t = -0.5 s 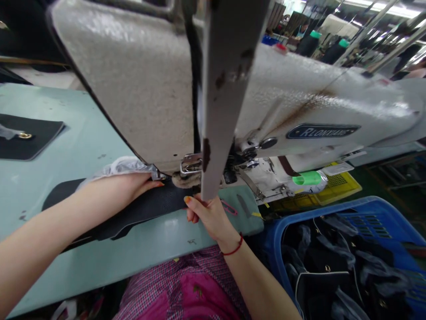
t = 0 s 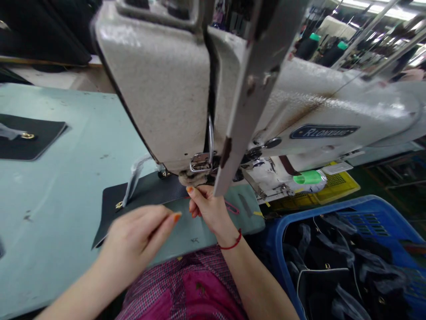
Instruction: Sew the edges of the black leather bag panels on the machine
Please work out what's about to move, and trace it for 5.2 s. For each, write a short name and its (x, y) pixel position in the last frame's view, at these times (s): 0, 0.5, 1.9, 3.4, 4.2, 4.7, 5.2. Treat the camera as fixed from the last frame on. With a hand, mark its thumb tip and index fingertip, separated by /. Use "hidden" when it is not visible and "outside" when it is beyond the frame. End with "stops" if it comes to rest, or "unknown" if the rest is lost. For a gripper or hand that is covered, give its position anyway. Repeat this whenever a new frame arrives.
black leather bag panel with wrapped handle: (143, 200) (137, 200) (134, 201) (179, 245) (187, 250) (187, 260) (186, 258)
left hand: (177, 218)/(169, 229) (181, 188)/(174, 207) (184, 182)/(179, 194) (184, 185)/(185, 170) (181, 233)/(181, 216) (185, 227)/(177, 219) (182, 225)/(178, 217)
right hand: (188, 186)/(192, 207) (190, 189)/(190, 204) (192, 223)/(188, 225) (187, 195)/(199, 209) (191, 238)/(192, 245) (202, 235)/(210, 254) (203, 234)/(215, 253)

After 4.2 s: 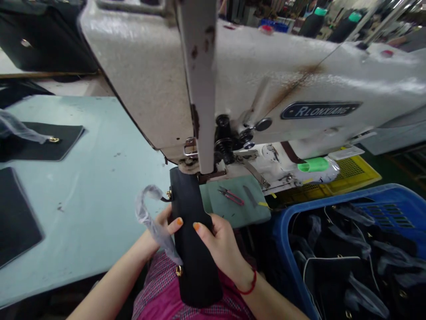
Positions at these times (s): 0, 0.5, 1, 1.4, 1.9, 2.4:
black leather bag panel with wrapped handle: (193, 236) (193, 244) (192, 243) (188, 231) (187, 215) (184, 200)
left hand: (187, 220)/(187, 207) (190, 215)/(183, 209) (187, 213)/(184, 207) (185, 200)/(181, 194) (183, 183)/(181, 178) unknown
right hand: (196, 224)/(197, 232) (205, 222)/(214, 239) (207, 220)/(219, 238) (203, 208)/(213, 224) (200, 192)/(209, 206) (196, 179)/(203, 194)

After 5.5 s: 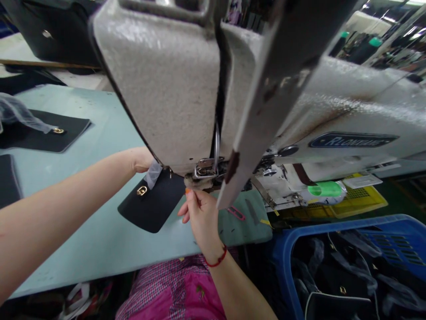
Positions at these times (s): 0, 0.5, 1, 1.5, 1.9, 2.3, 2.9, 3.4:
black leather bag panel with wrapped handle: (162, 187) (161, 187) (172, 194) (177, 200) (177, 200) (177, 195) (177, 194) (180, 201)
right hand: (189, 189)/(183, 212) (185, 192)/(179, 212) (191, 200)/(202, 218) (193, 201)/(196, 216) (192, 201)/(196, 217) (192, 195)/(200, 212) (194, 196)/(197, 213) (214, 189)/(216, 197)

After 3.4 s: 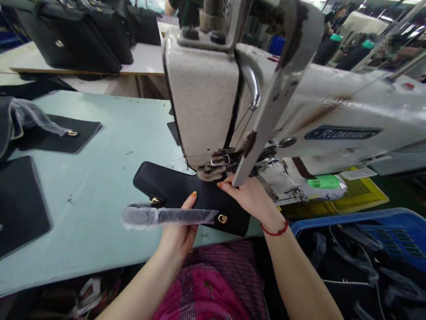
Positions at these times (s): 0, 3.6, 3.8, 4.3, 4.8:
black leather bag panel with wrapped handle: (190, 196) (186, 192) (188, 191) (183, 187) (177, 179)
left hand: (196, 197)/(198, 188) (198, 213)/(193, 228) (199, 215)/(197, 229) (198, 202)/(197, 210) (198, 186)/(192, 199)
right hand: (221, 184)/(223, 191) (208, 210)/(207, 229) (208, 211)/(208, 229) (206, 198)/(206, 215) (204, 184)/(201, 198)

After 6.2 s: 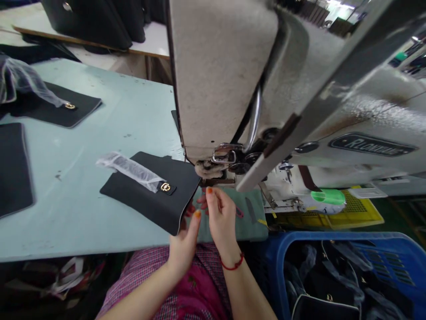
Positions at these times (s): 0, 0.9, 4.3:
black leather bag panel with wrapped handle: (153, 188) (140, 204) (126, 175)
left hand: (195, 214)/(191, 208) (177, 213)/(183, 174) (199, 176)/(187, 187)
right hand: (209, 190)/(202, 199) (199, 186)/(208, 204) (194, 206)/(186, 219)

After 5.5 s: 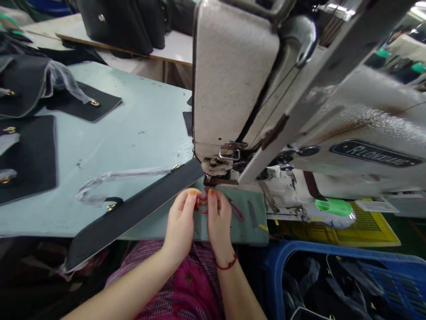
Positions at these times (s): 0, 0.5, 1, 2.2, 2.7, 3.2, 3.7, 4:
black leather bag panel with wrapped handle: (133, 212) (140, 213) (167, 244) (188, 228) (183, 233) (122, 247) (157, 133) (157, 133)
black leather bag panel with wrapped handle: (21, 157) (21, 157) (21, 157) (21, 157) (21, 157) (21, 157) outside (26, 166)
right hand: (210, 191)/(202, 194) (193, 175)/(186, 195) (198, 180)/(201, 199) unknown

